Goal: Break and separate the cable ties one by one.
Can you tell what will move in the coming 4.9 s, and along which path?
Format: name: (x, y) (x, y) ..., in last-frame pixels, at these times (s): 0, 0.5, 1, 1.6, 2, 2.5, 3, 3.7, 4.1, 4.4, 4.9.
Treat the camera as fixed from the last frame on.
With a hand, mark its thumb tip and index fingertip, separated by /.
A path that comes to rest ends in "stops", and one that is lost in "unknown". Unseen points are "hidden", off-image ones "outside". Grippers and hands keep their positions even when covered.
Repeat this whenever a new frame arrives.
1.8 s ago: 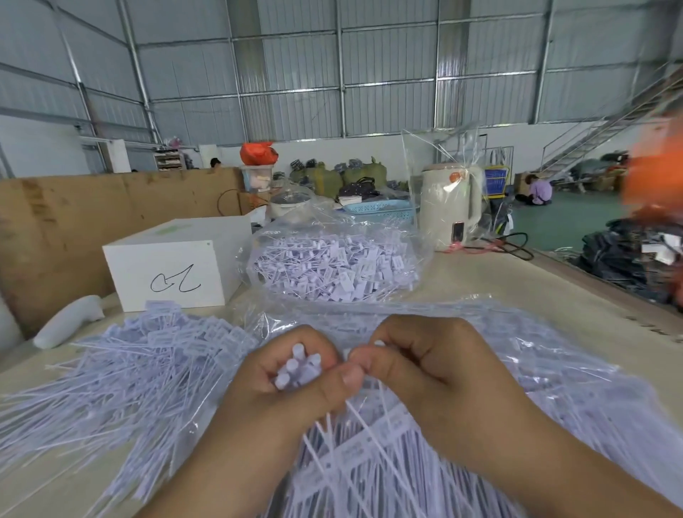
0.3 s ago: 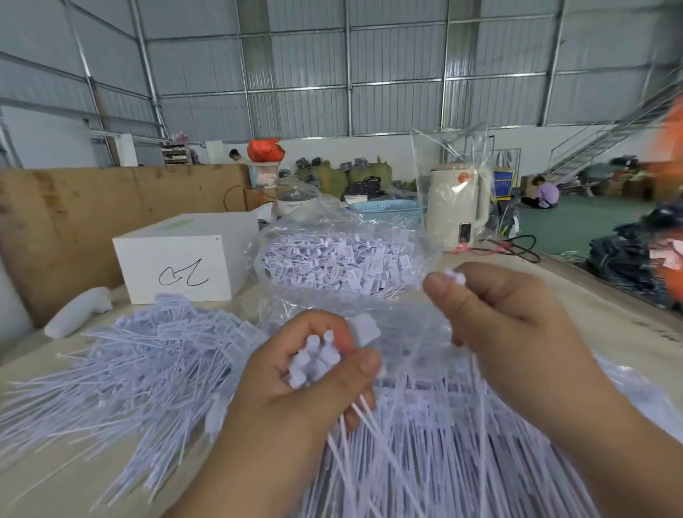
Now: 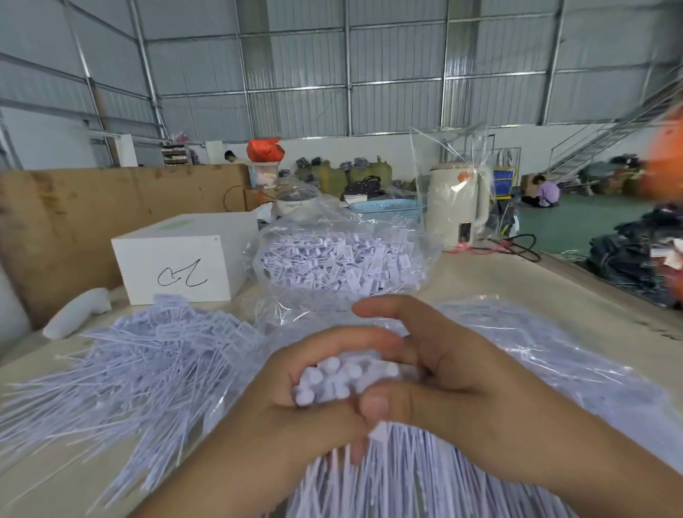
bunch of white cable ties: (336, 393) (344, 359) (346, 339) (348, 390) (334, 361) (342, 355) (338, 346) (331, 347) (348, 368) (354, 382) (348, 383)
row of joined white cable ties: (390, 373) (410, 347) (425, 322) (410, 382) (398, 358) (408, 326) (398, 325) (425, 347) (418, 360) (412, 370) (412, 372)
left hand: (386, 424)/(412, 359) (403, 385)/(388, 357) (402, 346)/(397, 322) (393, 421)/(424, 385) (374, 393)/(386, 365) (391, 364)/(388, 345) (382, 345)/(379, 324) (370, 347)/(374, 325) (390, 375)/(403, 360) (390, 411)/(419, 377) (375, 415)/(392, 394)
right hand: (364, 405)/(349, 319) (392, 355)/(428, 390) (400, 355)/(390, 315) (377, 426)/(362, 359) (389, 373)/(436, 406) (389, 332)/(445, 364) (372, 330)/(408, 366) (393, 358)/(389, 293) (387, 377)/(377, 296) (375, 382)/(378, 368) (398, 388)/(402, 398)

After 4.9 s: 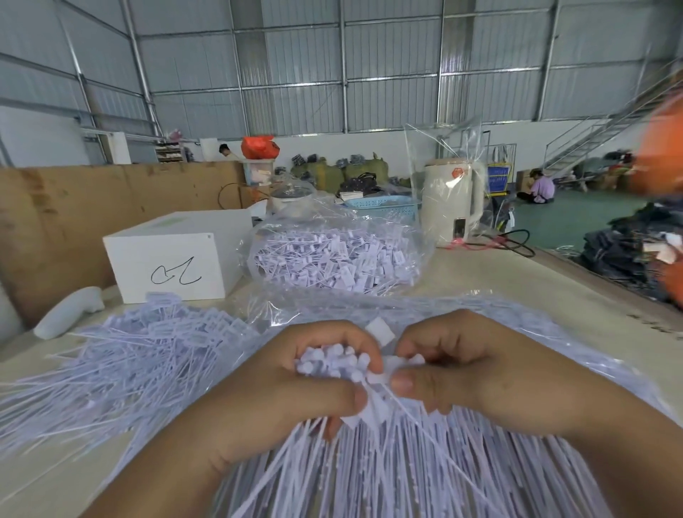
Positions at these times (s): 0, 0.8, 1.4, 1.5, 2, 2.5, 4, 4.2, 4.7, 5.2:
bunch of white cable ties: (339, 376) (325, 345) (342, 370) (343, 382) (335, 400) (324, 366) (353, 376) (361, 376) (372, 365) (365, 363)
row of joined white cable ties: (403, 364) (385, 329) (413, 369) (410, 382) (397, 400) (411, 342) hidden hidden hidden hidden
left hand: (367, 407)/(383, 386) (371, 336)/(362, 341) (394, 386)/(394, 375) (390, 404)/(395, 392) (372, 426)/(396, 410) (372, 385)/(370, 370) (380, 346)/(387, 341) (360, 313)/(395, 333) (352, 312)/(386, 304) (378, 334)/(387, 385)
right hand: (390, 380)/(394, 390) (361, 326)/(381, 345) (368, 414)/(371, 259) (370, 440)/(358, 269) (357, 482)/(350, 375) (380, 356)/(408, 375) (367, 337)/(324, 343) (357, 365)/(334, 329) (352, 380)/(333, 350) (341, 374)/(334, 325)

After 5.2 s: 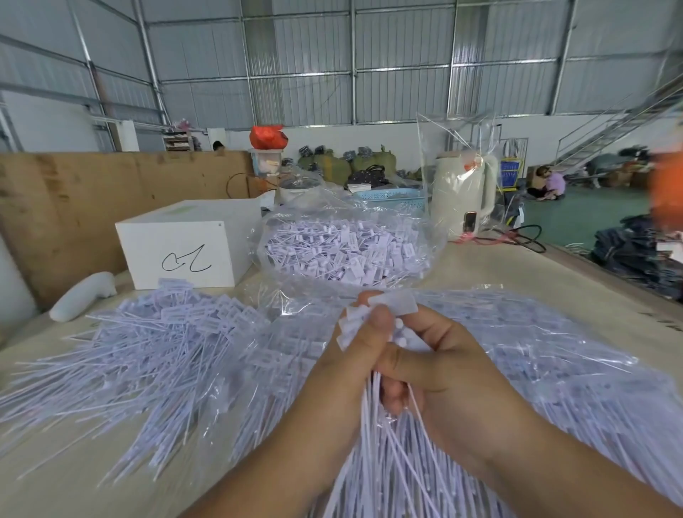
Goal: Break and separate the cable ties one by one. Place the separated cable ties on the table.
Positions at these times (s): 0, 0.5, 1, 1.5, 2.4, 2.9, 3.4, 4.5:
bunch of white cable ties: (380, 352) (384, 338) (402, 356) (285, 255) (233, 295) (209, 314) stops
long row of joined white cable ties: hidden hidden hidden hidden (344, 377) (367, 380) (378, 364) (350, 395)
left hand: (393, 324)/(401, 374) (452, 431)/(464, 364) (435, 393)/(414, 413) (306, 261)/(298, 291) (271, 272)/(282, 277) (329, 367)/(363, 345) (349, 374)/(352, 367) (297, 349)/(329, 330)
right hand: (356, 362)/(349, 313) (381, 324)/(375, 286) (430, 289)/(406, 250) (384, 321)/(375, 284) (374, 367)/(383, 327) (377, 374)/(387, 352) (383, 359)/(405, 357) (381, 408)/(361, 382)

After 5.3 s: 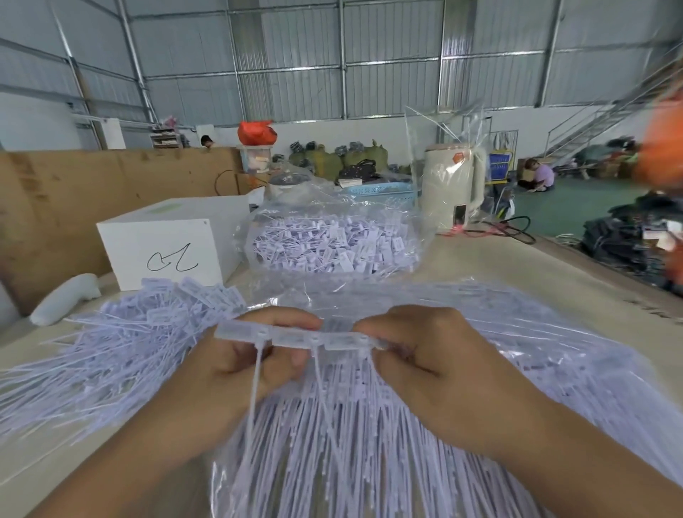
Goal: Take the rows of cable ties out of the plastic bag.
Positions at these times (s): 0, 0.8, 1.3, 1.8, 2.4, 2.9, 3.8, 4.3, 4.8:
long row of joined white cable ties: (315, 341) (290, 359) (348, 355) (310, 347) (302, 327) (313, 321) (339, 306) (362, 352) (359, 356)
short row of white cable ties: hidden hidden hidden hidden hidden hidden (412, 281) (497, 293) (579, 305)
left hand: (304, 356)/(310, 323) (231, 266)/(236, 295) (338, 365)/(352, 381) (273, 341)/(273, 324) (224, 266)/(239, 292) unknown
right hand: (381, 344)/(387, 363) (350, 367)/(413, 386) (326, 368)/(327, 381) (358, 348)/(375, 364) (346, 374)/(323, 312) unknown

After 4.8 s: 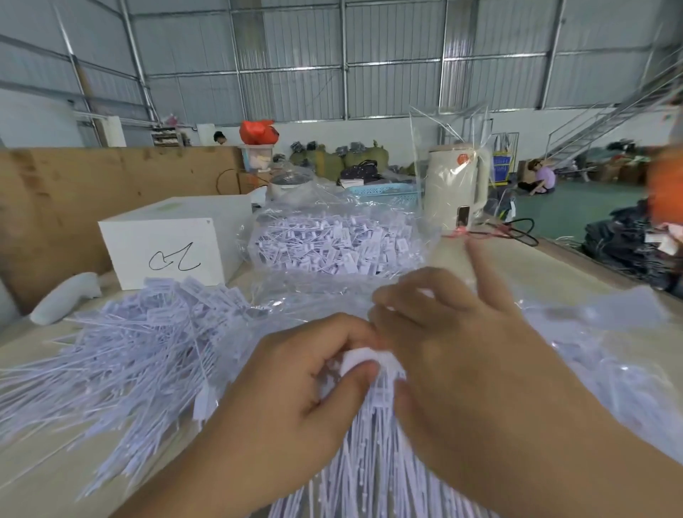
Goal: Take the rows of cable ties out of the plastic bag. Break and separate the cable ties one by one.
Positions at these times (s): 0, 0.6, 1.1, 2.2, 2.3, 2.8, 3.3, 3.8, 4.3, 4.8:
long row of joined white cable ties: (371, 361) (369, 310) (347, 354) (351, 359) (354, 354) (355, 349) (384, 303) (369, 362) (398, 384) (383, 386)
short row of white cable ties: (603, 312) (623, 352) (647, 398) stops
small bunch of white cable ties: hidden hidden hidden hidden hidden hidden (284, 325) (318, 388) (330, 388) (319, 383)
left hand: (382, 367)/(387, 359) (324, 356)/(326, 343) (335, 372)/(339, 341) (344, 380)/(333, 364) (348, 367)/(336, 354) (347, 355)/(348, 328) (334, 328)/(315, 318) (374, 393)/(387, 326) (329, 408)/(368, 397) (359, 402)/(344, 406)
right hand: (413, 403)/(386, 356) (431, 305)/(421, 328) (349, 377)/(371, 371) (354, 357)/(372, 378) (353, 351)/(375, 374) (360, 334)/(383, 366) (374, 313)/(406, 353) (349, 363)/(347, 374) (358, 412)/(334, 321) (340, 417)/(369, 400)

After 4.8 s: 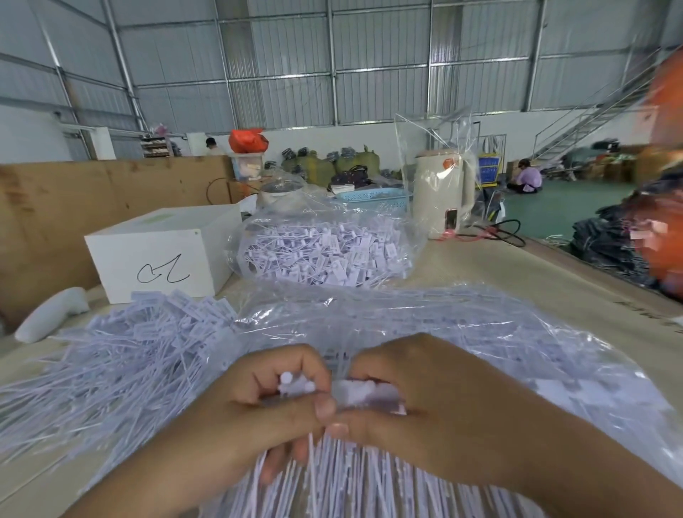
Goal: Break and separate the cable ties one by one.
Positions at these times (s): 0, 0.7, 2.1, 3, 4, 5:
long row of joined white cable ties: (363, 393) (395, 302) (376, 326) (370, 361) (406, 295) (353, 350)
small bunch of white cable ties: (299, 393) (280, 361) (293, 359) (301, 381) (239, 353) (274, 369)
left hand: (338, 410)/(324, 415) (323, 370)/(271, 383) (328, 377)/(330, 335) (339, 388)/(332, 391) (291, 328)/(263, 352) (336, 371)/(295, 378)
right hand: (319, 425)/(351, 408) (368, 303)/(412, 335) (356, 334)/(370, 336) (350, 367)/(338, 338) (381, 285)/(404, 334) (342, 354)/(393, 374)

